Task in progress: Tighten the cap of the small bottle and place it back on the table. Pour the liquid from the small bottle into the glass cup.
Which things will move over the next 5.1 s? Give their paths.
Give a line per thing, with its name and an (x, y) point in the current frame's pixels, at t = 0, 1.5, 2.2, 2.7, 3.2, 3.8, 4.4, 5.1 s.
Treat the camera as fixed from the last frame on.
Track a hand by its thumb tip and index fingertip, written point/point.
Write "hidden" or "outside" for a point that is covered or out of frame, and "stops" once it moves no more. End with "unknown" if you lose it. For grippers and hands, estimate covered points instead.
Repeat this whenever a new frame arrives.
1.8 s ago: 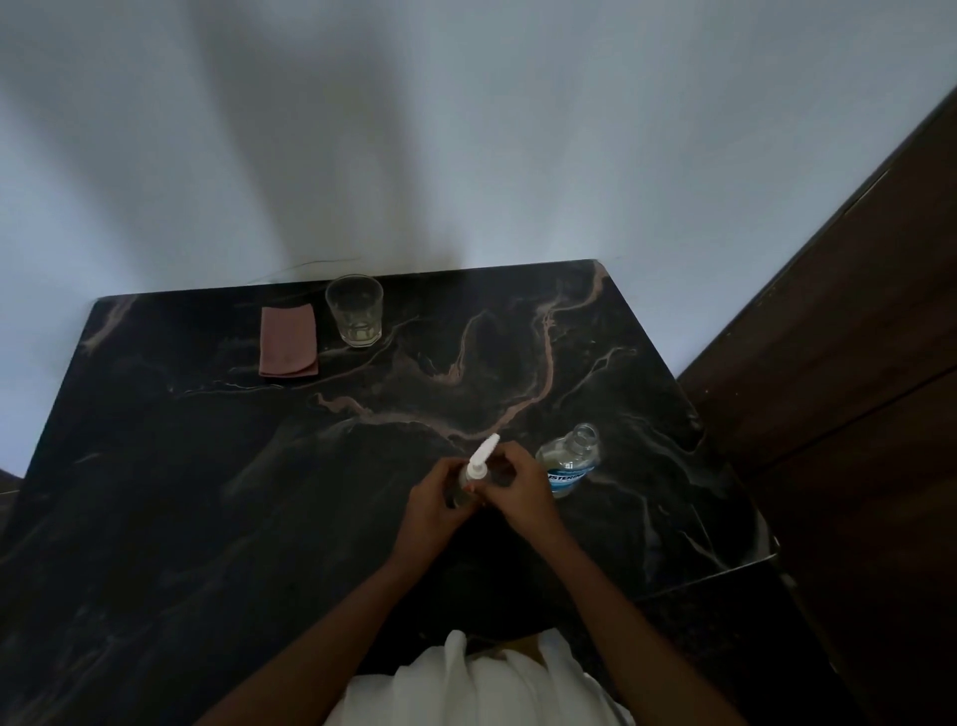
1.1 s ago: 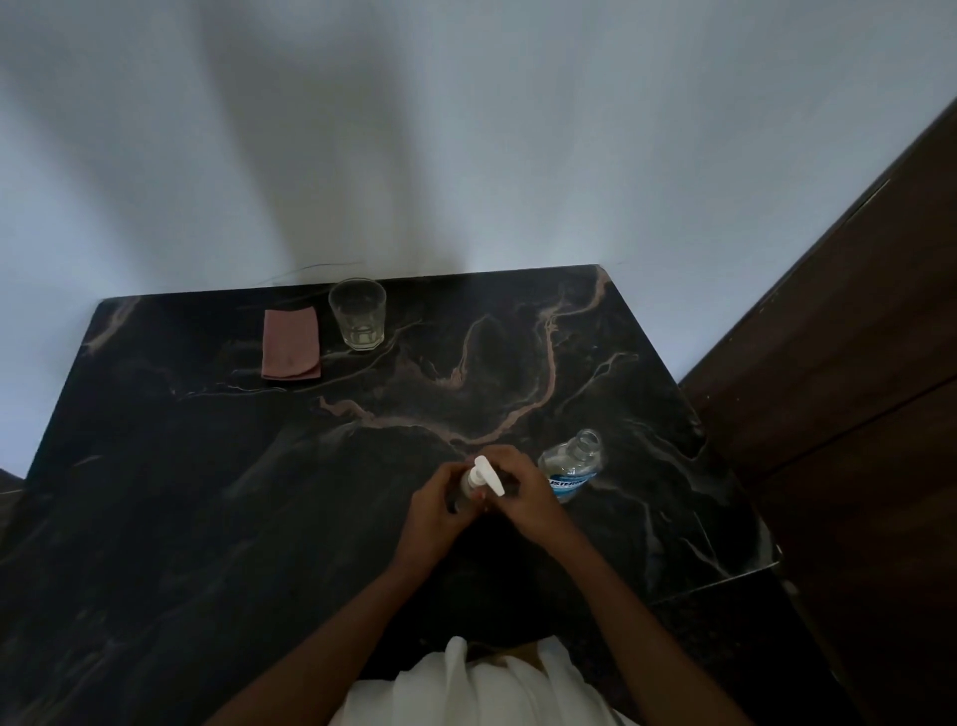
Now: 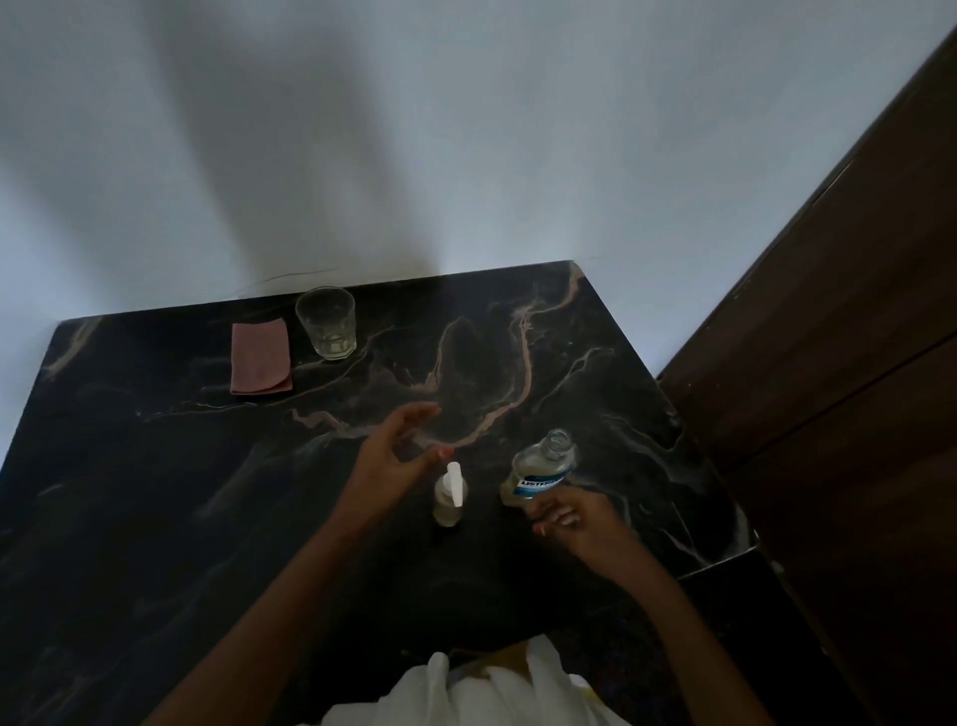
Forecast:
translucent white bottle cap: (568, 518) (595, 437) (566, 442) (559, 439) stops
left hand: (451, 451)/(444, 404) (546, 473)/(541, 439) (545, 474)/(538, 443) (542, 476)/(537, 440) (543, 476)/(538, 440) (546, 472)/(543, 438) (446, 390)/(447, 361) (326, 321)/(302, 310)
right hand: (538, 528)/(527, 509) (586, 448)/(571, 397) (574, 462)/(551, 430) (551, 441)/(558, 413) (549, 435)/(550, 404) (546, 433)/(544, 399) (452, 368)/(447, 353) (325, 343)/(346, 296)

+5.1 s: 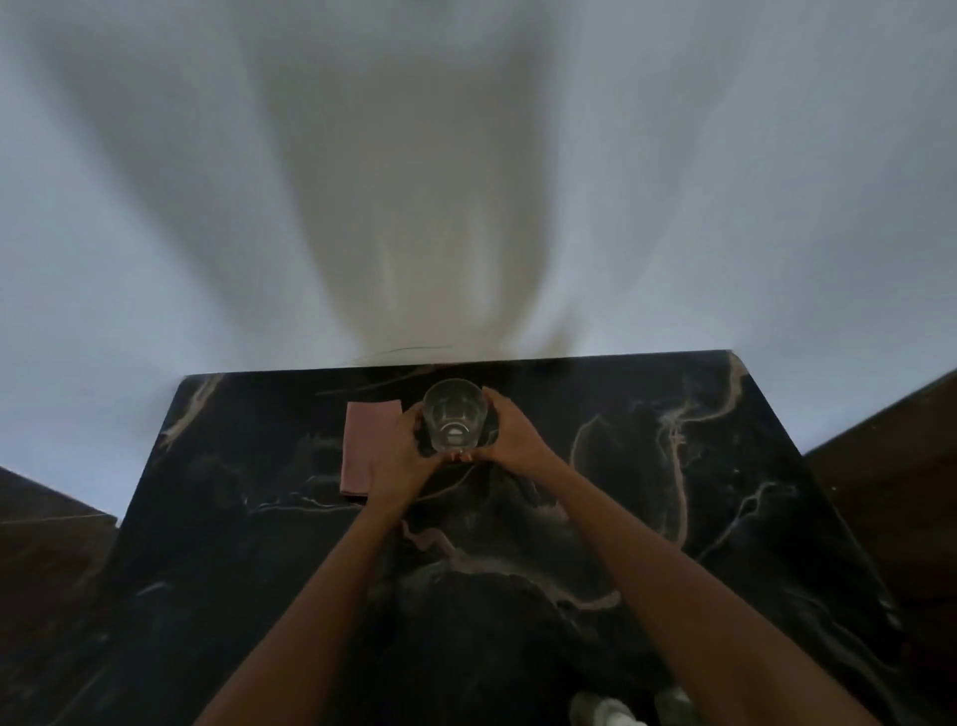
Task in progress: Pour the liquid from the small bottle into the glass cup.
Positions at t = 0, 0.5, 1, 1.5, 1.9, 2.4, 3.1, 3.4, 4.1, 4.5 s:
small clear bottle with white pump: (601, 712) (601, 712) (601, 712) (601, 712) (601, 712) (601, 712) (601, 712) (601, 712) (597, 722) outside
clear glass cup: (455, 416) (455, 415) (461, 464) (478, 614) (484, 722) outside outside outside outside outside
left hand: (463, 441)/(432, 415) (464, 431)/(438, 387) (476, 494)/(450, 442) (492, 686)/(463, 589) outside outside outside outside/(469, 712) outside/(463, 704) outside/(461, 702)
right hand: (455, 460)/(480, 396) (451, 443)/(468, 389) (452, 498)/(468, 438) (475, 668)/(493, 573) outside/(508, 668) outside/(499, 711) outside outside outside/(579, 715) outside

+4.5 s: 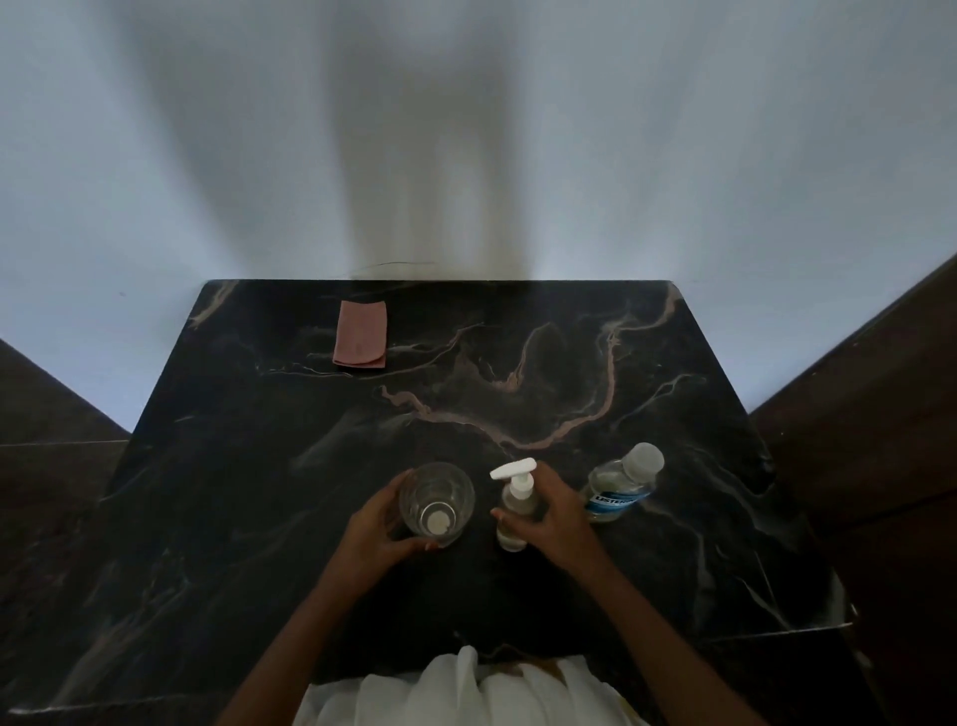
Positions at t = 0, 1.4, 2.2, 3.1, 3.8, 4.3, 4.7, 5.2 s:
small clear bottle with white pump: (517, 510) (496, 536) (492, 536) (490, 533) (494, 536) (523, 508) (521, 504) (532, 501)
left hand: (438, 554)/(415, 472) (443, 548)/(419, 473) (443, 551)/(416, 473) (438, 550)/(416, 472) (437, 549)/(417, 474) (432, 549)/(415, 472) (437, 546)/(414, 470) (460, 556)/(405, 473)
right hand: (494, 513)/(504, 475) (470, 529)/(474, 483) (467, 532)/(465, 492) (467, 532)/(460, 485) (469, 530)/(469, 480) (502, 510)/(511, 478) (500, 504)/(515, 466) (497, 525)/(528, 474)

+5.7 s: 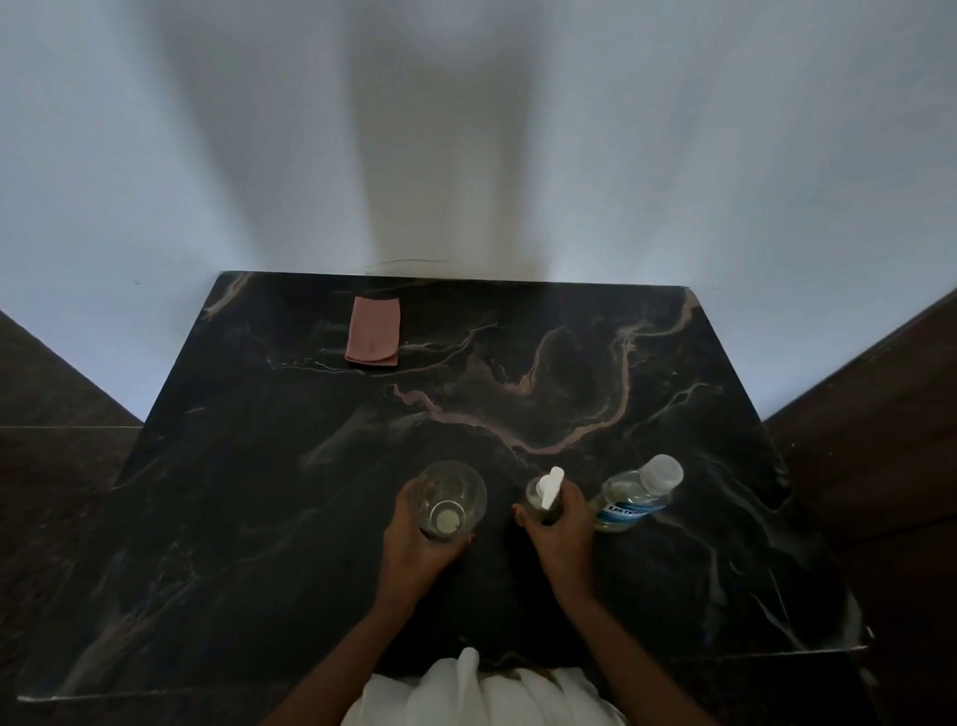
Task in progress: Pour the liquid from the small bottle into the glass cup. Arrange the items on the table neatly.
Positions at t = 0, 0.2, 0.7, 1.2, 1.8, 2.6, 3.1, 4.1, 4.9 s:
small clear bottle with white pump: (543, 498) (532, 467) (503, 363) (503, 306) stops
Listerine bottle with blue label: (630, 500) (630, 500) (630, 500) (630, 500) (630, 500) (630, 500) (630, 500) (631, 499) (615, 395)
translucent white bottle cap: (662, 475) (662, 475) (662, 475) (662, 475) (662, 475) (662, 475) (662, 475) (662, 474) (643, 360)
clear glass cup: (449, 501) (450, 473) (440, 355) (440, 302) stops
left hand: (478, 536)/(434, 475) (480, 507)/(436, 447) (467, 379)/(428, 334) (465, 320)/(420, 288) (465, 321)/(423, 290) (456, 354)/(412, 318) (482, 427)/(452, 381) (616, 519)/(611, 471) (609, 400)/(610, 381)
right hand: (514, 510)/(539, 477) (508, 482)/(532, 446) (485, 376)/(506, 346) (492, 310)/(503, 290) (491, 309)/(503, 287) (497, 343)/(523, 321) (507, 425)/(527, 398) (626, 522)/(653, 495) (615, 410)/(632, 383)

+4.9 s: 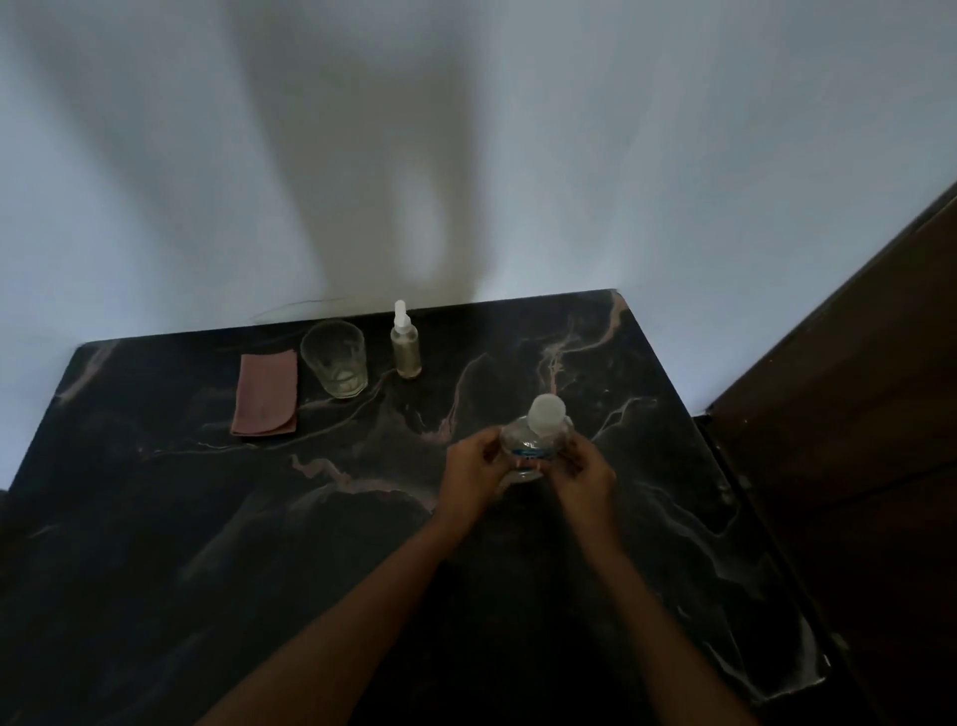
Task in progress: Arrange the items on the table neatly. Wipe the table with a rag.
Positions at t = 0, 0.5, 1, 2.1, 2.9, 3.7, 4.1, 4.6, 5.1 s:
Listerine bottle with blue label: (529, 446) (498, 346) (489, 333) stops
translucent white bottle cap: (547, 413) (505, 309) (493, 296) stops
folded pink rag: (266, 394) (266, 394) (266, 394) (266, 394) (263, 390) (281, 401) (270, 404) (284, 471) (385, 583)
left hand: (523, 454)/(523, 431) (487, 353)/(485, 335) (476, 338)/(473, 322) (377, 408)/(369, 382) (222, 398)/(220, 378) (241, 388)/(242, 380) (235, 390)/(235, 383) (243, 461)/(245, 445) (345, 597)/(341, 575)
right hand: (531, 463)/(547, 429) (505, 358)/(513, 337) (492, 344)/(505, 321) (411, 412)/(421, 389) (252, 404)/(264, 378) (290, 384)/(297, 372) (274, 383)/(282, 375) (281, 453)/(287, 436) (384, 577)/(391, 554)

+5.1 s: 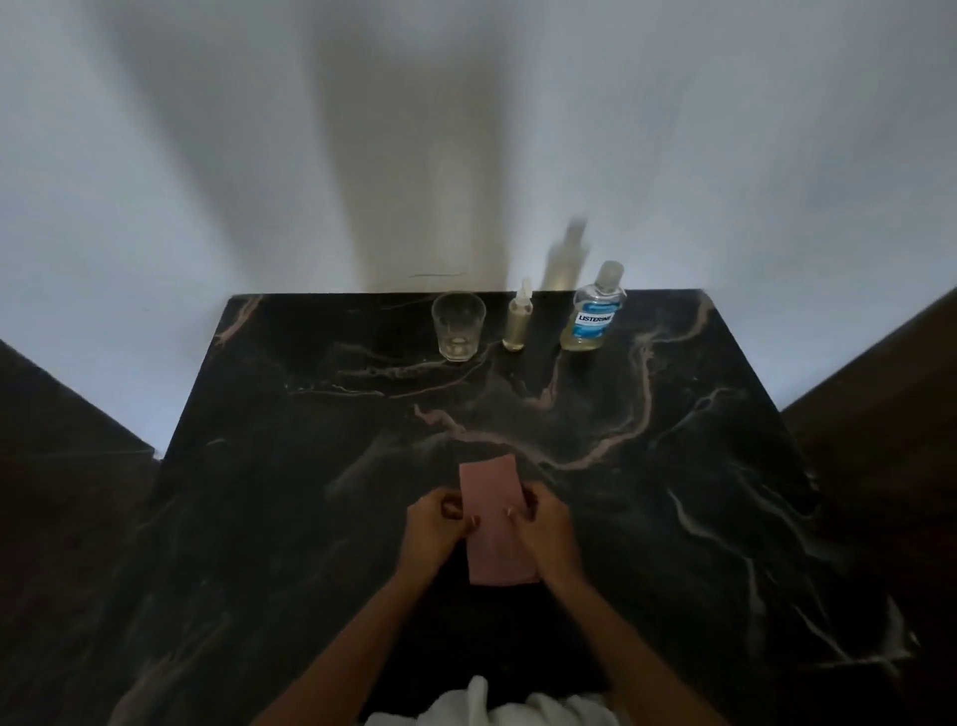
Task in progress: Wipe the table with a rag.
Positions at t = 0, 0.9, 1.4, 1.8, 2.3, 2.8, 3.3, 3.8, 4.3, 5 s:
folded pink rag: (496, 521) (550, 563) (618, 544) (699, 559) (499, 551) (691, 513) (511, 509) (699, 542) (515, 579) (705, 540)
left hand: (475, 521)/(469, 503) (460, 534)/(452, 504) (457, 536)/(439, 493) (459, 534)/(438, 491) (450, 535)/(436, 495) stops
right hand: (511, 507)/(514, 490) (518, 558)/(562, 523) (595, 552)/(605, 525) (669, 549)/(687, 523) (475, 573)/(475, 524) (664, 508)/(674, 475) (489, 519)/(495, 477) (669, 539)/(674, 513) (490, 594)/(499, 547) (671, 529)/(693, 503)

